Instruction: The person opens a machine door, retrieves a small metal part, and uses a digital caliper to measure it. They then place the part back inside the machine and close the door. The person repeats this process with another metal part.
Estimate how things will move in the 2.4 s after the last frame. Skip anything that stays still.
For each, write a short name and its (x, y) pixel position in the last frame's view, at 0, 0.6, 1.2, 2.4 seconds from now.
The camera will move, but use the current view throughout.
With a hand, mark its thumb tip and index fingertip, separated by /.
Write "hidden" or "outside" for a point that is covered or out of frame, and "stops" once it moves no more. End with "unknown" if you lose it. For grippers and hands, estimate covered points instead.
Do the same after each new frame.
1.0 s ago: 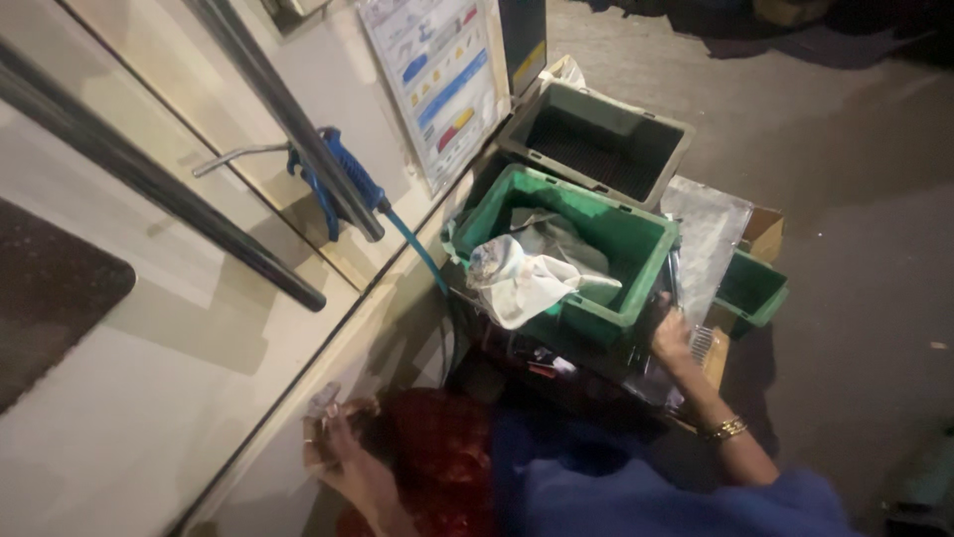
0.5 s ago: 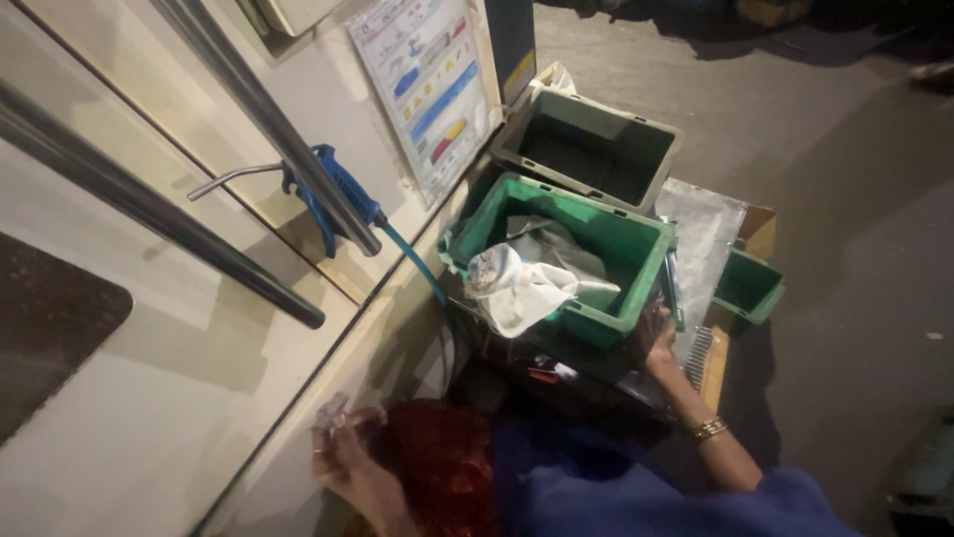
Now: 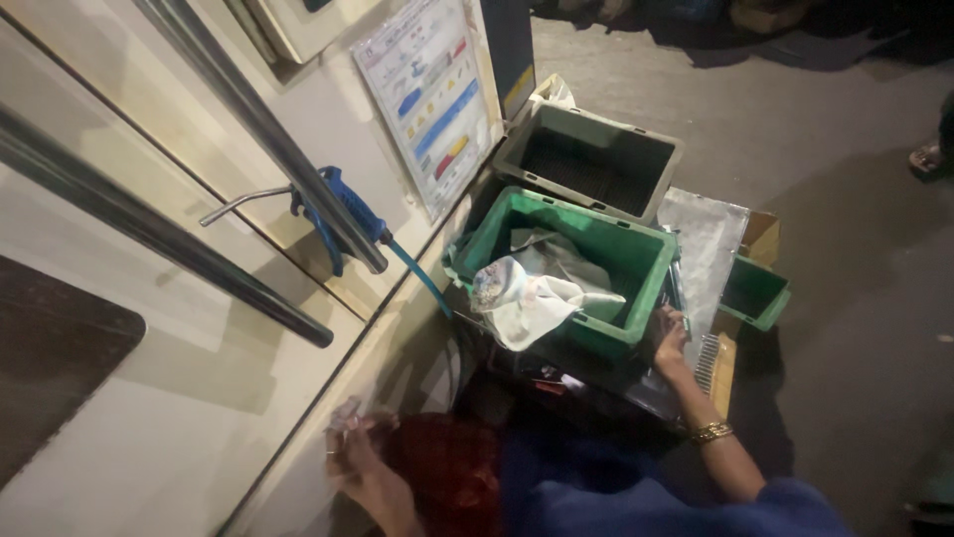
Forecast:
bunch of thin metal pins: (666, 318) (720, 282) (577, 137) hidden
right hand: (663, 314)/(662, 288) (692, 274)/(698, 257) (565, 141)/(564, 130) (617, 151)/(616, 146)

